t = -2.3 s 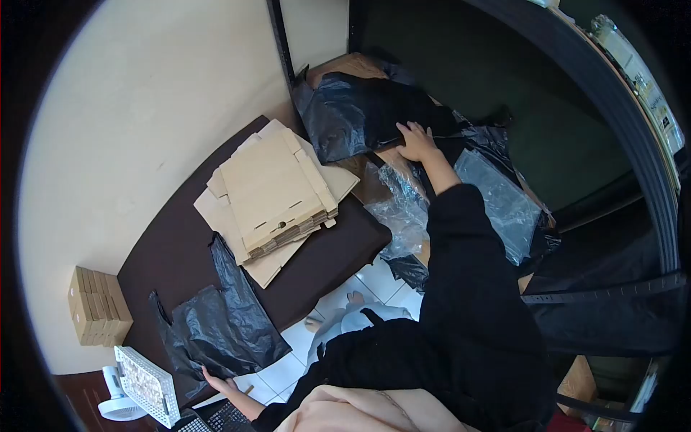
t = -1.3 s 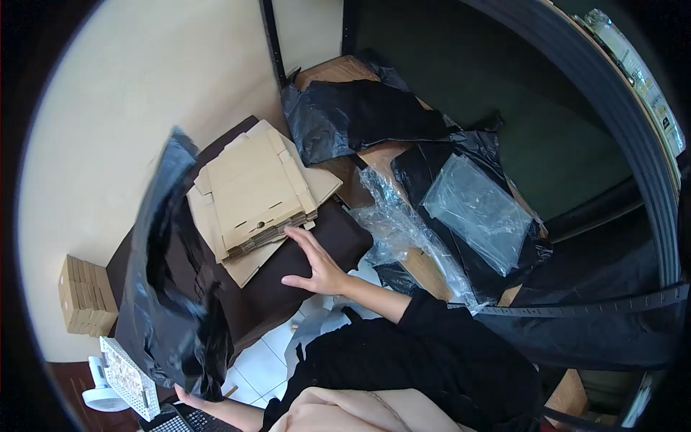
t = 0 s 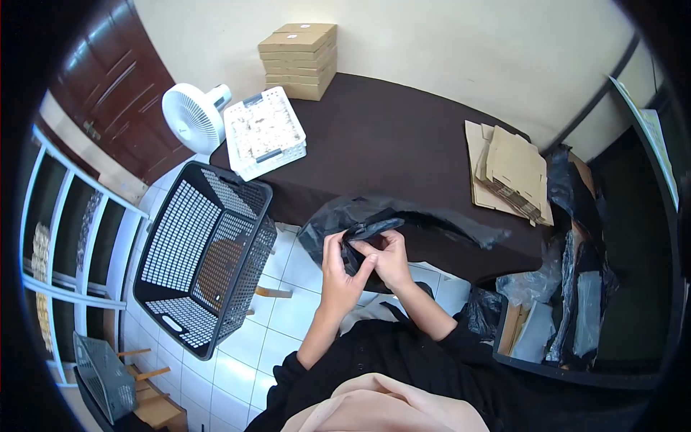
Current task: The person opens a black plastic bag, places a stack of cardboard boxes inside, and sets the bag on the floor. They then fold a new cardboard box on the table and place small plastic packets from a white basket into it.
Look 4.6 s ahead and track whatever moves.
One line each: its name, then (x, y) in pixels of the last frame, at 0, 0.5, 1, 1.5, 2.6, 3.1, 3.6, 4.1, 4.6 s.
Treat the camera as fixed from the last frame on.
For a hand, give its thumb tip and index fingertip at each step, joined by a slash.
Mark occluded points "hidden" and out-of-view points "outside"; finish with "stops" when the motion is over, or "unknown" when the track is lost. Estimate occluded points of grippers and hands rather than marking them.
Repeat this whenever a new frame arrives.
black plastic bag: (362, 225) (326, 241) (278, 278) (311, 224) (368, 16) (363, 44) (371, 26) (388, 65) (383, 83)
left hand: (372, 253)/(353, 233) (211, 250)/(226, 240) (243, 263)/(264, 257) (210, 270)/(196, 240) (290, 19)/outside (263, 70)/(263, 26) (284, 28)/(274, 6) (347, 92)/(374, 74) (356, 97)/(357, 88)
right hand: (353, 241)/(355, 235) (438, 209)/(443, 214) (318, 266)/(335, 209) (433, 117)/(412, 92) (479, 63)/(471, 37) (482, 97)/(457, 54) (486, 57)/(475, 21) (464, 92)/(443, 52) (441, 90)/(421, 50)

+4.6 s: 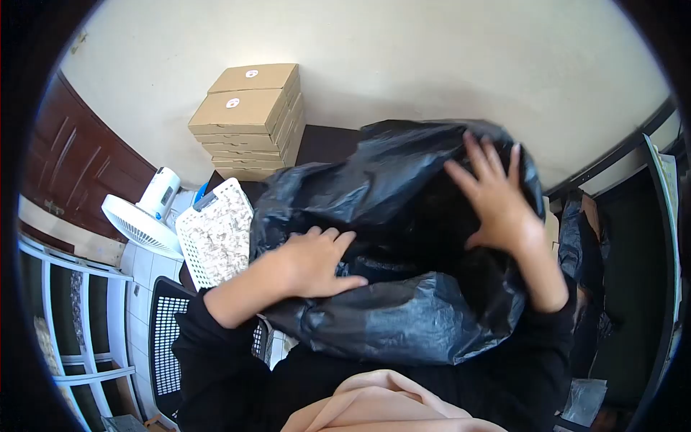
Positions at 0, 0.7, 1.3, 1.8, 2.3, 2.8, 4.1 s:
black plastic bag: (394, 243) (369, 248) (375, 239) (367, 230) (369, 229) (368, 224) (354, 239)
left hand: (358, 287)/(351, 239) (338, 273)/(352, 225) (352, 285)/(380, 278) (328, 264)/(344, 215) (340, 261)/(355, 211) (334, 259)/(350, 211) (293, 325)/(326, 304)
right hand: (478, 242)/(454, 163) (407, 270)/(395, 244) (404, 261)/(390, 204) (415, 271)/(404, 216) (401, 272)/(389, 217) (406, 268)/(394, 211) (349, 294)/(328, 270)

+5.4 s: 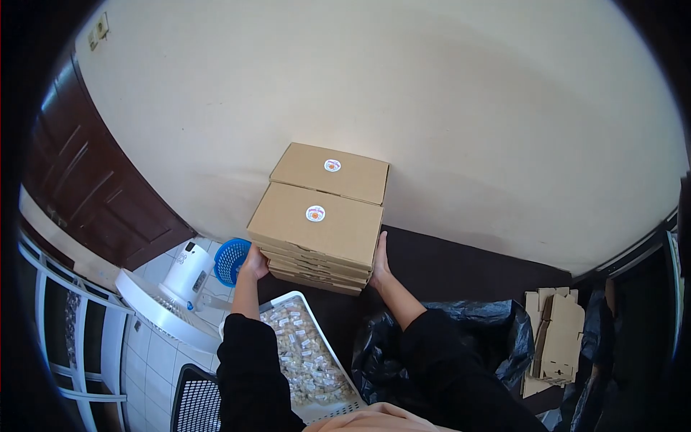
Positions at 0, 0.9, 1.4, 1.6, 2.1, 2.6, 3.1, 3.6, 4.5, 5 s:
black plastic bag: (470, 343) (470, 343) (470, 343) (470, 343) (470, 343) (470, 343) (470, 343) (470, 343) (457, 402) (444, 392)
stack of closed cardboard boxes: (321, 216) (329, 196) (484, 232) (539, 300) (557, 365) (489, 353) (475, 323) (462, 313) stops
left hand: (258, 231)/(277, 236) (255, 225)/(269, 225) (389, 248)/(399, 238) (481, 317)/(475, 296) (492, 384)/(494, 360) (411, 378)/(417, 360) (405, 342)/(412, 330) (391, 351)/(393, 342) (412, 409)/(390, 397) (393, 315)/(388, 309)
right hand: (385, 230)/(356, 234) (410, 216)/(369, 217) (564, 256)/(519, 245) unknown

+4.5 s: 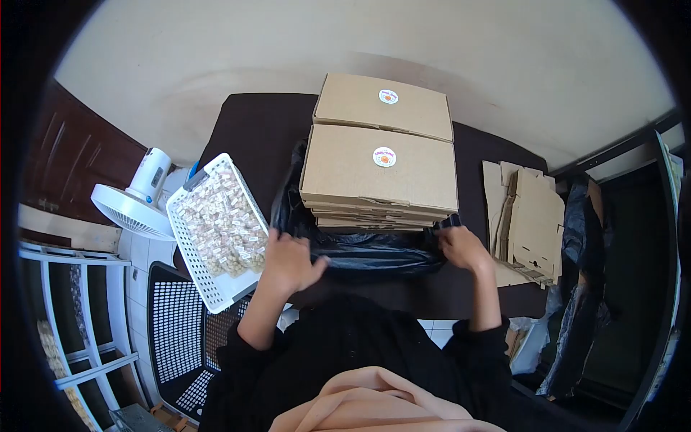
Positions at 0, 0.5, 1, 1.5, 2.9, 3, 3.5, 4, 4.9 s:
black plastic bag: (373, 252) (374, 252) (373, 258) (364, 253) (309, 242) (305, 235) (302, 228) (304, 225) (290, 217)
stack of closed cardboard boxes: (381, 151) (381, 151) (381, 151) (385, 151) (396, 209) stops
left hand: (325, 260)/(305, 248) (314, 166)/(309, 161) (308, 140)/(306, 137) (307, 152)/(328, 156) (311, 196)/(302, 177) (306, 184)/(297, 177) (316, 157)/(311, 155) (325, 137)/(338, 148) (285, 154)/(306, 136)
right hand: (444, 241)/(440, 237) (428, 181)/(430, 176) (442, 143)/(444, 142) (433, 164)/(433, 163) (449, 192)/(455, 193) (456, 184)/(462, 184) (459, 185)/(466, 176) (461, 179)/(462, 174) (529, 155)/(530, 156)

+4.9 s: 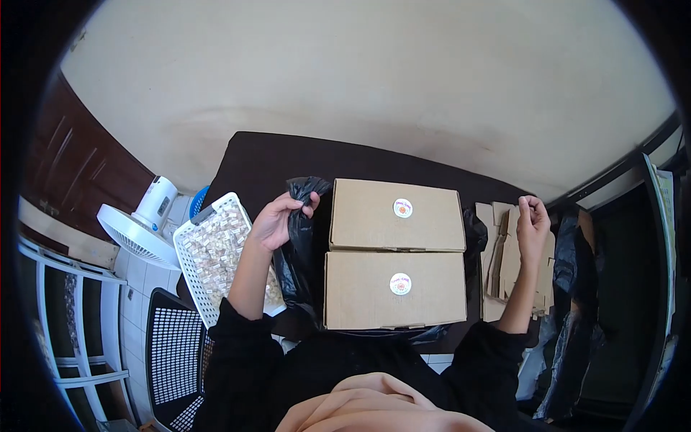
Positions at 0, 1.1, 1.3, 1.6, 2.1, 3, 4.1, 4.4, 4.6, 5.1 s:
black plastic bag: (302, 265) (380, 355) (386, 348) (307, 276) (310, 286) (303, 234) (399, 365) (404, 390) (415, 421) outside
stack of closed cardboard boxes: (396, 254) (396, 254) (396, 254) (396, 254) (396, 254) (396, 254) (396, 254) (396, 254) (417, 283) (420, 308)
left hand: (296, 204)/(314, 188) (285, 226)/(281, 195) (304, 225)/(270, 183) (304, 208)/(289, 168) (328, 221)/(314, 199) (267, 195)/(253, 143) (127, 221)/(130, 63) (437, 291)/(390, 84) (566, 322)/(542, 166) outside/(568, 363)
right hand: (517, 201)/(518, 202) (514, 236)/(519, 222) (492, 220)/(480, 218) (453, 233)/(448, 224) (443, 209)/(439, 202) (466, 215)/(458, 204) (651, 247)/(657, 201) (619, 265)/(610, 210) (535, 294)/(532, 218) (564, 385)/(513, 370)

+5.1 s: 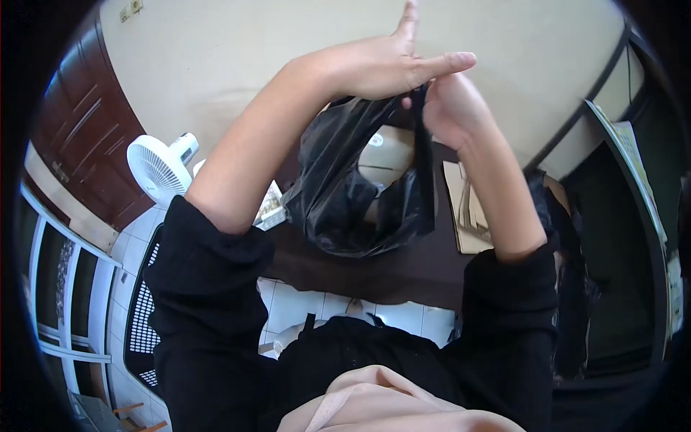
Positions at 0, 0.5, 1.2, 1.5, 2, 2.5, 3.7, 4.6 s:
black plastic bag: (351, 200) (445, 411) outside (469, 414) (466, 400) (451, 396) (446, 378) (459, 383)
stack of closed cardboard boxes: (383, 160) (451, 339) (470, 415) (481, 399) (472, 393) (453, 397) (432, 399) (456, 400)
left hand: (467, 59)/(404, 35) (435, 280)/(465, 206) (403, 395)/(400, 383) (435, 424)/(434, 414) (442, 428)/(434, 418) (429, 422)/(425, 412) (418, 395)/(412, 392) (449, 399)/(446, 398)
right hand: (421, 51)/(396, 58) (599, 385)/(619, 354) outside (492, 419)/(491, 418) (486, 406)/(489, 403) (469, 404)/(479, 399) (442, 411)/(459, 405) (483, 400)/(486, 400)

